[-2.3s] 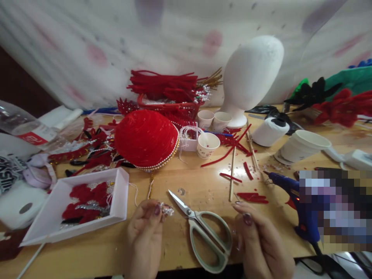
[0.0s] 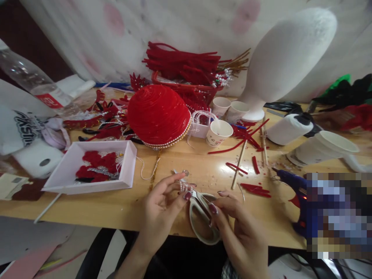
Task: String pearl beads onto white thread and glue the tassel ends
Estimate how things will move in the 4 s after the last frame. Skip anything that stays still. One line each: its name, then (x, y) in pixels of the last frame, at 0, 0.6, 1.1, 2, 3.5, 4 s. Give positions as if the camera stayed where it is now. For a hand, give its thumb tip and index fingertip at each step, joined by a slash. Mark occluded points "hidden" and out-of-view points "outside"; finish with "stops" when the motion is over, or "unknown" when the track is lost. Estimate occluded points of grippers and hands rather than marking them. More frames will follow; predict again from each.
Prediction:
scissors with pale green handles: (199, 206) (199, 206) (199, 206) (199, 206) (245, 189) (261, 192)
beads strung on white thread: (186, 188) (185, 193) (177, 196) (171, 199) (157, 188) (193, 188)
left hand: (191, 192)/(184, 175) (188, 194)/(183, 181) (185, 198)/(181, 179) (183, 195)/(185, 201) (168, 184)/(166, 185) (192, 184)/(196, 187)
right hand: (215, 207)/(211, 213) (217, 213)/(207, 212) (211, 213)/(202, 209) (204, 207)/(191, 206) (252, 197)/(251, 197) (221, 197)/(215, 196)

